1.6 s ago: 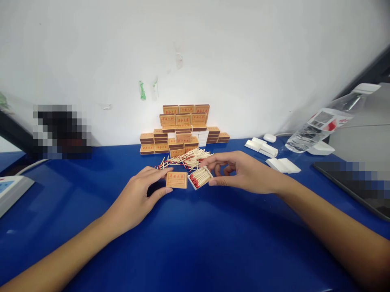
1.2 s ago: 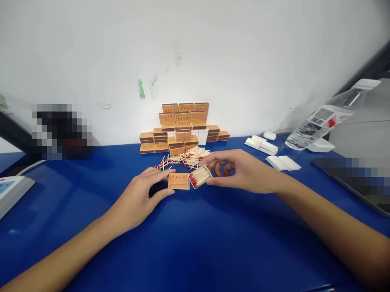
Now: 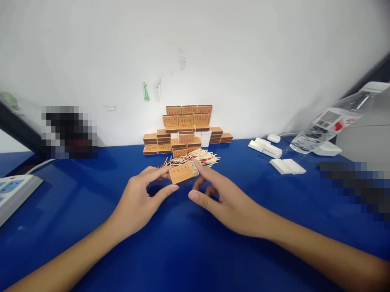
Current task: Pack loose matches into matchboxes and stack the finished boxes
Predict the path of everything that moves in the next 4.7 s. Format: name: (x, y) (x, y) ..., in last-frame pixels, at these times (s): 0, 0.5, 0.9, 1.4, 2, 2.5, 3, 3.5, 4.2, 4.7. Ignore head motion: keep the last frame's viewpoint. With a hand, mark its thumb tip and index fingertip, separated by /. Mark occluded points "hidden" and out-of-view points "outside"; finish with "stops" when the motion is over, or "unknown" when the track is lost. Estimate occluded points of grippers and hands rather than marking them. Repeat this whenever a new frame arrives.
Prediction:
orange matchbox sleeve: (181, 173) (182, 171) (153, 141) (149, 134) stops
white matchbox tray: (257, 146) (257, 146) (257, 146) (257, 146) (257, 146) (257, 146) (250, 146) (188, 202) stops
left hand: (177, 185)/(177, 168) (178, 183)/(180, 164) (152, 154)/(152, 144) (144, 138)/(142, 134) (158, 158)/(156, 158) (166, 178)/(168, 175) (173, 187)/(174, 183) (188, 213)/(183, 194) (185, 211)/(183, 199) (185, 210)/(186, 199)
right hand: (189, 192)/(187, 160) (186, 211)/(189, 159) (199, 178)/(196, 148) (213, 163)/(207, 163) (239, 135)/(236, 133) (235, 130)/(238, 134) (249, 150)/(249, 153) (203, 177)/(205, 178) (212, 166)/(219, 165) (216, 171)/(222, 171)

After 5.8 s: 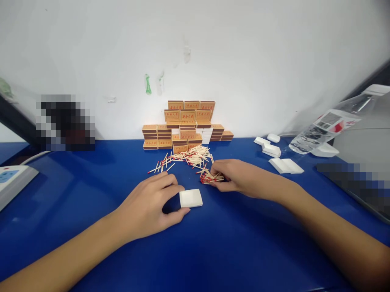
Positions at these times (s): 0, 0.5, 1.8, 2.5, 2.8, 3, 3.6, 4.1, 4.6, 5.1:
bunch of red-tipped matches: (211, 177) (210, 178) (192, 199) (190, 199) stops
left hand: (186, 206)/(187, 195) (186, 206)/(187, 194) (187, 208)/(186, 195) (187, 207)/(186, 194) (186, 206)/(186, 194) (187, 207)/(185, 195) (186, 209)/(188, 195) (180, 197)/(182, 200) (181, 196)/(181, 201) (184, 189)/(185, 193)
right hand: (210, 184)/(222, 183) (210, 185)/(216, 186) (208, 202)/(213, 205) (201, 204)/(201, 199) (200, 203)/(200, 205) (197, 199)/(196, 204) (195, 201)/(196, 205) (196, 200)/(197, 204) (191, 198)/(191, 200) (197, 194)/(201, 197)

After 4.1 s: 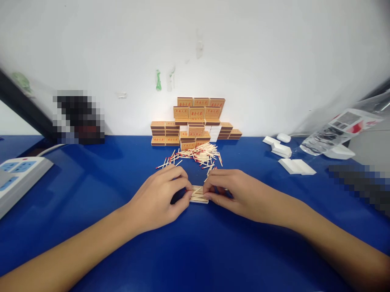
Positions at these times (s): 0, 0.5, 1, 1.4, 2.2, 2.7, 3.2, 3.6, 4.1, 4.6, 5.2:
left hand: (190, 192)/(192, 195) (191, 191)/(191, 195) (194, 184)/(195, 188) (192, 188)/(196, 187) (197, 200)/(200, 190) (196, 202)/(204, 186) (195, 206)/(204, 186) (196, 206)/(205, 186) (197, 207)/(205, 184) (197, 205)/(205, 180) (197, 206)/(204, 180)
right hand: (206, 195)/(207, 199) (200, 193)/(201, 195) (207, 190)/(211, 193) (207, 186)/(211, 189) (204, 191)/(206, 193) (204, 193)/(205, 196) (205, 198)/(205, 199) (205, 198)/(205, 201) (208, 192)/(208, 194) (218, 202)/(208, 210) (218, 200)/(208, 209)

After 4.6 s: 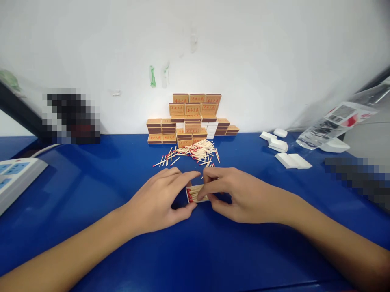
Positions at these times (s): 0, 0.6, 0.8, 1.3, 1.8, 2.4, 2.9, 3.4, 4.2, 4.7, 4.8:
small bunch of red-tipped matches: hidden hidden hidden (215, 176) (214, 177) (213, 178) (211, 180) (199, 192) hidden hidden hidden
red-tipped match: hidden hidden hidden hidden hidden hidden hidden hidden (211, 180) (203, 177) (197, 185)
left hand: (193, 202)/(201, 176) (193, 202)/(200, 177) (193, 201)/(199, 179) (193, 200)/(190, 189) (193, 200)/(190, 189) (193, 201)/(191, 190) (194, 201)/(191, 190) (196, 202)/(191, 190) (194, 198)/(192, 189) (193, 194)/(191, 186) (193, 194)/(192, 185)
right hand: (214, 198)/(204, 206) (214, 196)/(205, 205) (222, 179)/(213, 184) (227, 186)/(232, 190) (214, 180)/(213, 183) (215, 179)/(224, 184) (220, 186)/(220, 187) (206, 192)/(209, 191) (210, 176)/(221, 179) (210, 178)/(212, 181) (205, 183)/(209, 187)

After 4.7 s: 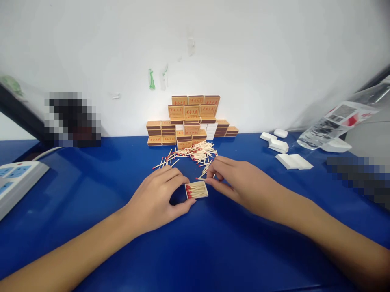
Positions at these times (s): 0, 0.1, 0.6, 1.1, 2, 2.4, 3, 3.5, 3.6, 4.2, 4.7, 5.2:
red-tipped match: (202, 179) (197, 187) hidden hidden hidden hidden hidden hidden hidden hidden hidden hidden
several red-tipped matches: (204, 170) (205, 170) (206, 170) (208, 170) (212, 172) (217, 175) (214, 181) (213, 178) (212, 177) (199, 192) hidden hidden
right hand: (209, 179)/(212, 182) (205, 185)/(209, 189) (202, 192)/(205, 194) (212, 163)/(224, 172) (212, 172)/(213, 173) (223, 163)/(222, 170) (218, 179)/(217, 181) (217, 178)/(224, 182) (218, 177)/(225, 182) (209, 186)/(207, 191) (216, 174)/(218, 178) (217, 181)/(226, 186)

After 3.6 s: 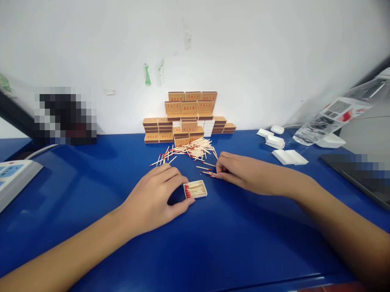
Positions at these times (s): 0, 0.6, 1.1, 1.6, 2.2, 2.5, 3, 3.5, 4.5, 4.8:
several red-tipped matches: (210, 174) (196, 189) hidden hidden hidden hidden hidden hidden hidden hidden
red-tipped match: hidden hidden (217, 177) (214, 178) (197, 187) hidden hidden hidden hidden hidden
red-tipped match: hidden hidden hidden hidden hidden hidden hidden hidden (207, 173) (197, 186)
right hand: (215, 174)/(222, 178) (206, 182)/(205, 188) (213, 170)/(215, 174) (214, 177)/(223, 182) (199, 185)/(205, 189) (200, 189)/(204, 193) (199, 194)/(200, 198) (202, 192)/(203, 195) (215, 172)/(219, 176) (204, 185)/(209, 189)

